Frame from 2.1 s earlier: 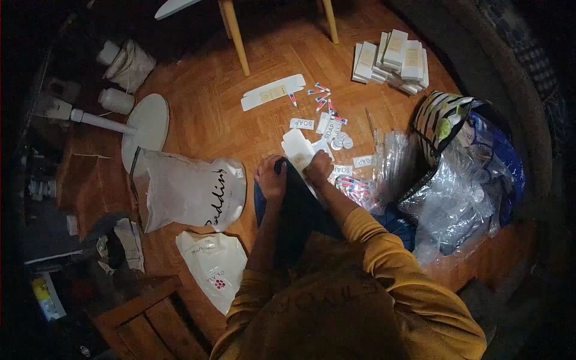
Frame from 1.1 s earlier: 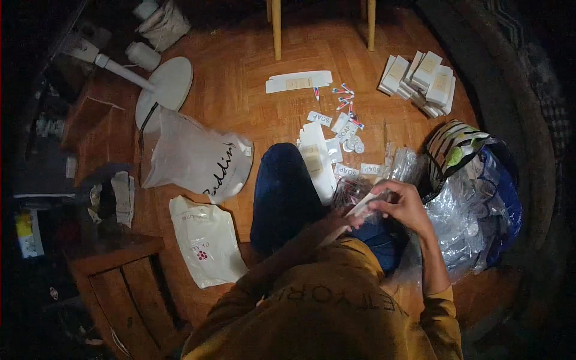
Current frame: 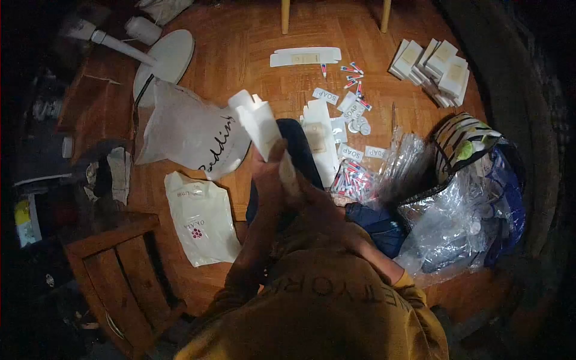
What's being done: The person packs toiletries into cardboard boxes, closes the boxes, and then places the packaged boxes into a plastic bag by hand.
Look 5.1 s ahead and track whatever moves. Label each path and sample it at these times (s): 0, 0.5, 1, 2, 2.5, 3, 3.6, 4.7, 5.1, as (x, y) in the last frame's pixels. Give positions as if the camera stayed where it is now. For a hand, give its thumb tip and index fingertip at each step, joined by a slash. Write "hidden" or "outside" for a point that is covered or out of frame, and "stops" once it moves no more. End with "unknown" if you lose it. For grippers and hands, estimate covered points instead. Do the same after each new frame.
white cardboard box with tan label: (270, 144) (319, 148) (317, 139) (307, 161) (316, 171) (388, 99) (314, 179) (348, 219) (352, 223)
left hand: (276, 140)/(274, 142) (335, 143)/(325, 136) (335, 137)/(317, 133) (324, 169)/(315, 146) (307, 147)/(311, 151) (370, 136)/(373, 143) (296, 140)/(297, 134) (341, 186)/(380, 195) (365, 218)/(387, 210)
right hand: (286, 203)/(289, 170) (327, 185)/(325, 169) (328, 178)/(329, 164) (315, 192)/(326, 162) (321, 179)/(319, 171) (401, 130)/(392, 129) (323, 184)/(332, 169) (379, 183)/(376, 179) (379, 189)/(370, 179)

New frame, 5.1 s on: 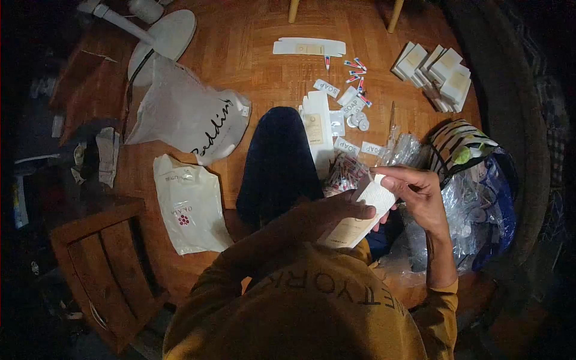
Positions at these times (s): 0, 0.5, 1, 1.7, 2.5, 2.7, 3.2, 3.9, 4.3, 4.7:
white cardboard box with tan label: (356, 216) (355, 212) (352, 193) (339, 187) (347, 188) (351, 176) (351, 166) (376, 176) (371, 194) (364, 163)
flat white packet: hidden hidden hidden hidden (401, 172) (414, 171) (403, 180) (426, 172) (413, 178) (385, 119)
left hand: (372, 210)/(389, 205) (367, 182)/(380, 200) (367, 160)/(365, 147) (345, 152)/(345, 146) (347, 143)/(353, 140) (330, 137)/(347, 142) (334, 152)/(346, 156) (358, 173)/(358, 164) (384, 184)/(401, 197) (366, 137)/(390, 151)
right hand: (386, 182)/(377, 172) (380, 184)/(375, 164) (383, 166)/(379, 163) (417, 198)/(415, 193) (399, 172)/(404, 167) (416, 171)/(418, 165) (417, 189)/(408, 181) (425, 176)/(423, 168) (426, 175)/(421, 169) (402, 131)/(401, 123)

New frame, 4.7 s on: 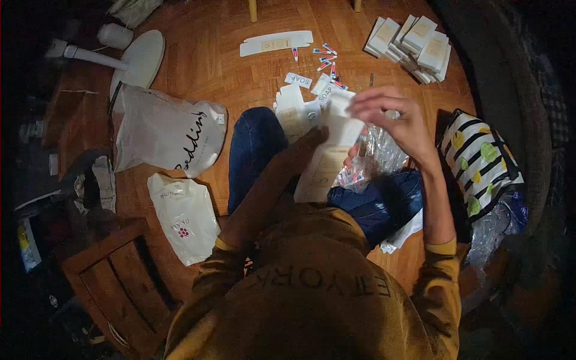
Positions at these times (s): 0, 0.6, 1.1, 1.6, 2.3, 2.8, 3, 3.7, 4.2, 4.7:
white cardboard box with tan label: (329, 155) (320, 168) (329, 161) (293, 88) (302, 81) (316, 62) (312, 61) (143, 131) (322, 291) (322, 326)
brown comb in clear wrapper: hidden hidden hidden hidden hidden hidden (410, 145) (336, 197) (395, 147) hidden
left hand: (322, 128)/(360, 136) (337, 203)/(362, 153) (342, 213)/(366, 150) (313, 200)/(322, 147) (336, 174)/(342, 144) (334, 180)/(345, 135) (337, 186)/(350, 137) (329, 176)/(338, 138) (359, 181)/(395, 180) (340, 141)/(391, 177)
right hand: (365, 114)/(362, 105) (365, 178)/(364, 174) (377, 182)/(385, 169) (346, 124)/(350, 111) (336, 128)/(342, 120) (398, 111)/(405, 109) (400, 128)/(407, 130) (341, 223)/(334, 218) (428, 154)/(398, 134) (365, 180)/(367, 163)

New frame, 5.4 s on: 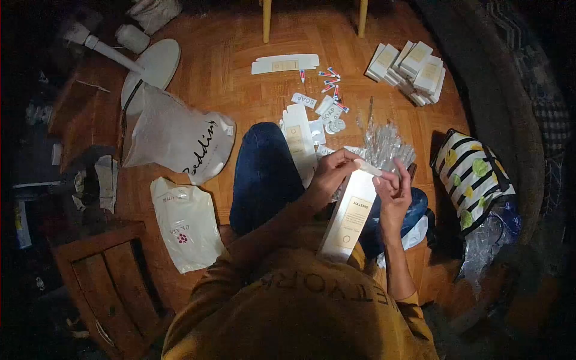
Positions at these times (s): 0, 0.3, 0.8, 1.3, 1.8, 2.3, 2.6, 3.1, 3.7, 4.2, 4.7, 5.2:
white cardboard box with tan label: (351, 216) (351, 216) (361, 211) (360, 208) (354, 198) (371, 65) (383, 55) stops
white cardboard box with tan label: (299, 139) (299, 139) (299, 139) (299, 139) (299, 139) (299, 139) (299, 139) (299, 137) (300, 133) (338, 156) (346, 192) (345, 158)
left hand: (353, 166)/(359, 164) (361, 171)/(367, 168) (364, 172)/(390, 205) (359, 172)/(388, 204) (362, 168)/(362, 162) (351, 90)/(347, 79) (359, 137)/(365, 125) (400, 176)/(417, 168) (302, 143)/(304, 138) (348, 138)/(358, 137) (369, 174)/(376, 181) (352, 114)/(362, 130)
right hand: (380, 178)/(376, 174) (380, 176)/(377, 178) (386, 173)/(381, 165) (388, 174)/(382, 167) (368, 175)/(380, 161) (376, 87)/(376, 83) (384, 77)/(383, 76) (292, 143)/(310, 127) (306, 147)/(318, 137) (345, 166)/(358, 154) (376, 170)/(379, 158) (354, 177)/(351, 168)

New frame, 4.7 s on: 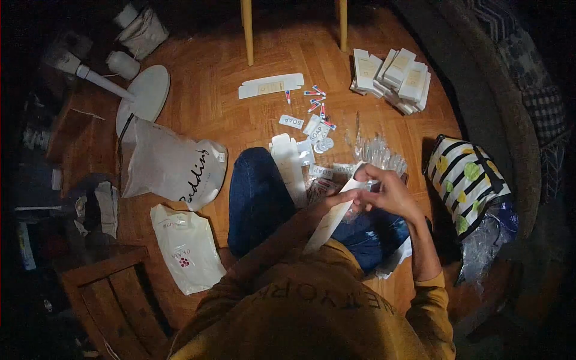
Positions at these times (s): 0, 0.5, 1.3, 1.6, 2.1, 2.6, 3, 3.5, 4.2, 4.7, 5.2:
white cardboard box with tan label: (336, 211) (334, 177) (346, 196) (343, 202) (348, 214) (348, 213) (352, 212) (350, 206) (348, 207) (345, 210) (344, 212)
left hand: (354, 194)/(362, 200) (334, 136)/(346, 149) (337, 184)/(334, 180) (348, 172)/(335, 153) (351, 177)/(355, 174) (349, 183)/(367, 203) (358, 194)/(373, 209) (349, 174)/(373, 194) (348, 176)/(371, 196) (351, 186)/(366, 200) (351, 184)/(367, 197)
right hand: (360, 190)/(363, 178) (341, 196)/(338, 188) (362, 186)/(359, 190) (362, 173)/(358, 170) (369, 179)/(365, 180) (368, 176)/(367, 174) (374, 174)/(373, 163) (373, 168)/(366, 163) (370, 166)/(364, 162) (369, 173)/(367, 166) (374, 180)/(370, 173)

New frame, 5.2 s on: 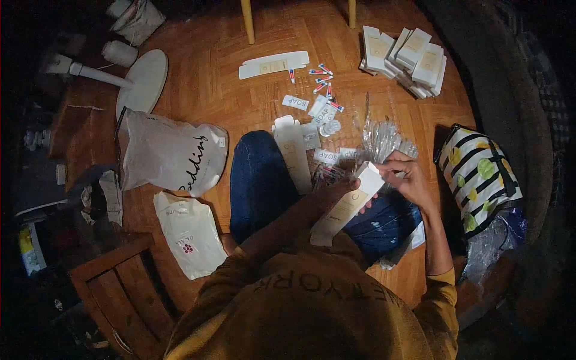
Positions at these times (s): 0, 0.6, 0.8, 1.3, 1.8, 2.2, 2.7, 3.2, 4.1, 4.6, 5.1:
white cardboard box with tan label: (348, 204) (350, 205) (352, 205) (344, 203) (341, 190) (344, 202) (346, 201) (345, 204) (302, 138) (328, 150) (344, 152)
toothbrush in clear wrapper: hidden hidden hidden hidden hidden hidden hidden hidden hidden (378, 132) (416, 161)
left hand: (356, 178)/(373, 191) (356, 182)/(376, 199) (360, 183)/(376, 199) (357, 171)/(371, 189) (370, 178)/(368, 176) (376, 187)/(373, 194) (370, 170)/(374, 184) (366, 170)/(372, 186) (333, 158)/(310, 123) (345, 173)/(318, 132) (350, 163)/(336, 130)
right hand: (382, 175)/(379, 167) (379, 171)/(377, 167) (382, 174)/(380, 169) (373, 175)/(374, 169) (383, 164)/(380, 155) (394, 178)/(389, 170) (378, 168)/(377, 157) (372, 174)/(373, 164) (345, 153)/(340, 152) (398, 152)/(398, 144) (379, 162)/(379, 154)

